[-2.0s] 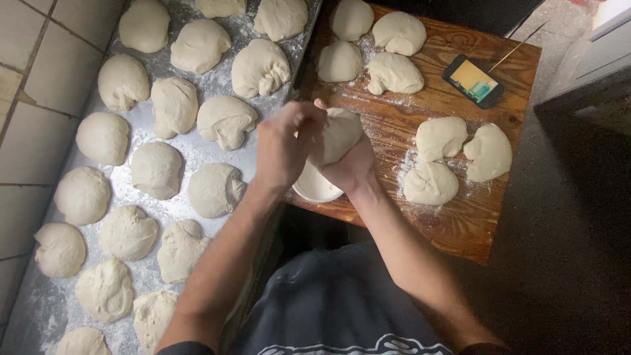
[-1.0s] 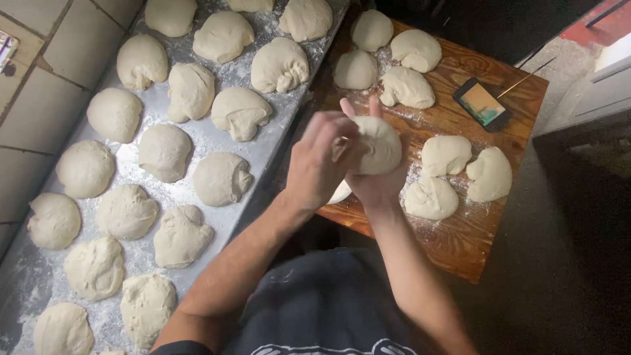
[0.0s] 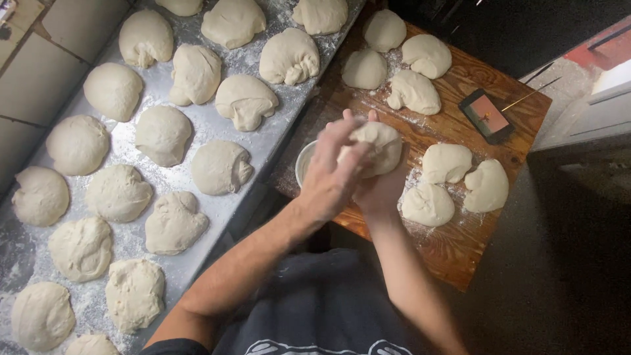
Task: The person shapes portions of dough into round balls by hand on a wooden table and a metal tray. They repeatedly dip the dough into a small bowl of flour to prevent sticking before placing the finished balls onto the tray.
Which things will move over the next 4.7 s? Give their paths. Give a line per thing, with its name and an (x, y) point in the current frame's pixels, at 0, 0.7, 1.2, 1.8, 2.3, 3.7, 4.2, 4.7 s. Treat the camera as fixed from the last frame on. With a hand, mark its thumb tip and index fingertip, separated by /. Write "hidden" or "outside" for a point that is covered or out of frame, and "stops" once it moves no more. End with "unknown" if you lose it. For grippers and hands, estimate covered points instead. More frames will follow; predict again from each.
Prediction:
smooth round dough ball: (375, 149) (370, 154) (371, 161) (354, 143) (342, 167) (358, 147) (359, 150) (336, 165)
left hand: (374, 159)/(372, 126) (367, 151)/(354, 121) (362, 159)/(356, 136) (331, 130)/(326, 111) (347, 171)/(342, 134) (355, 170)/(359, 148) (364, 170)/(374, 151) (332, 159)/(332, 162)
right hand: (395, 137)/(373, 110) (409, 130)/(387, 105) (407, 134)/(370, 111) (385, 125)/(357, 116) (369, 136)/(332, 132) (368, 139)/(362, 116) (388, 140)/(358, 111) (383, 153)/(368, 155)

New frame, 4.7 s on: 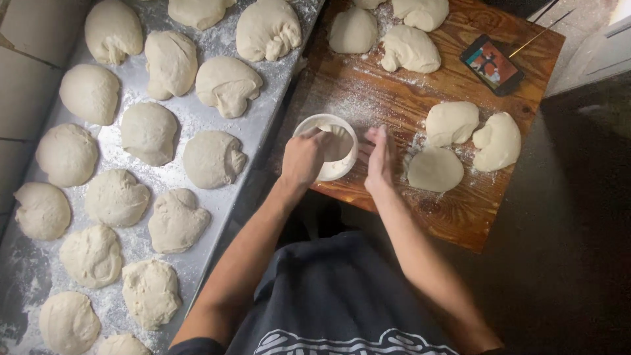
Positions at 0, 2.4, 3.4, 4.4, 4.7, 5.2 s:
smooth round dough ball: (334, 143) (354, 128) (344, 145) (308, 148) (312, 158) outside
left hand: (330, 138)/(330, 141) (348, 132)/(343, 115) (344, 138)/(295, 66) (296, 151)/(296, 147) (275, 179)/(281, 169) outside
right hand: (384, 124)/(368, 129) (385, 111)/(351, 93) (380, 107)/(335, 107) (303, 152)/(321, 136) (293, 146)/(309, 139) outside

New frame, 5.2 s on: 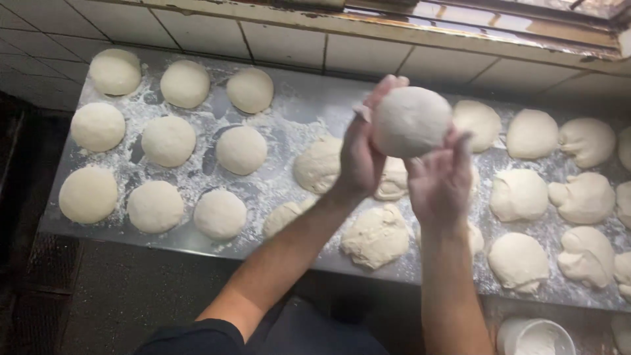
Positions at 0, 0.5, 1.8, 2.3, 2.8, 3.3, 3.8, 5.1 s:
smooth round dough ball: (411, 121) (323, 109) (320, 102) stops
rough dough portion: (319, 165) (319, 165) (319, 165) (319, 165) (319, 165) (334, 159) (347, 169) (393, 171)
left hand: (362, 113)/(394, 84) (297, 77)/(313, 78) (226, 234)/(238, 222) (303, 167)/(324, 155) (311, 122)/(311, 84) (344, 179)/(312, 139) (321, 139)/(343, 146) (399, 130)/(378, 118)
right hand: (472, 137)/(437, 106) (343, 92)/(345, 92) (526, 346)/(541, 345) (437, 208)/(420, 207) (313, 110)/(294, 101) (358, 162)/(349, 163) (364, 157)/(374, 152) (417, 160)/(415, 153)

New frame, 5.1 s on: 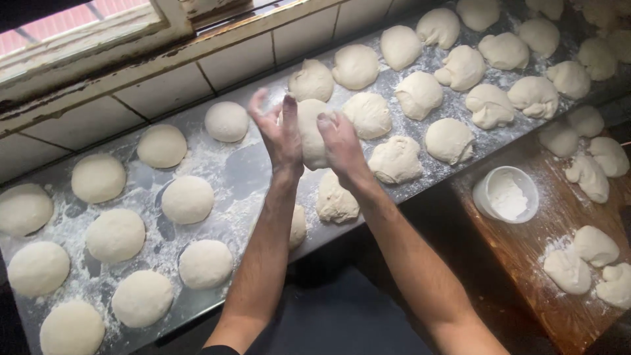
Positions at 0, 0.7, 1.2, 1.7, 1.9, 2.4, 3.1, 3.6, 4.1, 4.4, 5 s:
rough dough portion: (313, 133) (503, 104) (626, 117) outside outside (619, 139) (592, 194) outside outside outside outside
left hand: (290, 98)/(272, 101) (470, 72)/(501, 73) (592, 77)/(611, 78) outside (627, 97)/outside (611, 111)/outside (601, 199)/(598, 197) outside outside outside outside
right hand: (318, 112)/(316, 109) (554, 78)/(539, 87) outside outside outside outside (611, 198)/(592, 188) outside outside outside outside

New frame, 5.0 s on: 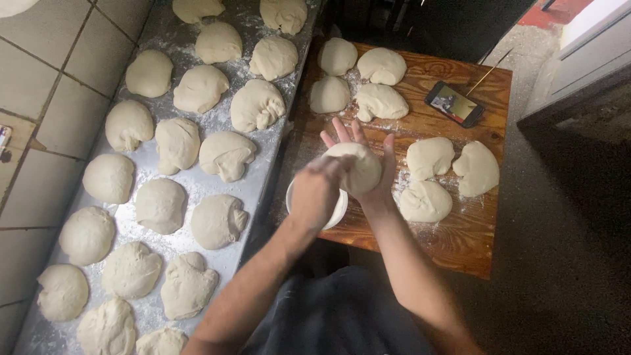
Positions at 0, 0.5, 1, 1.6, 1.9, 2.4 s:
rough dough portion: (355, 168) (350, 160) (347, 157) (348, 178) (339, 161) (348, 172)
left hand: (346, 169)/(349, 158) (353, 182)/(361, 161) (361, 180)/(363, 158) (339, 171)/(339, 154) (351, 177)/(353, 159) (342, 172)/(338, 154)
right hand: (391, 142)/(359, 125) (358, 146)/(349, 122) (361, 141)/(345, 121) (365, 152)/(332, 142) (369, 150)/(336, 134) (376, 145)/(340, 134)

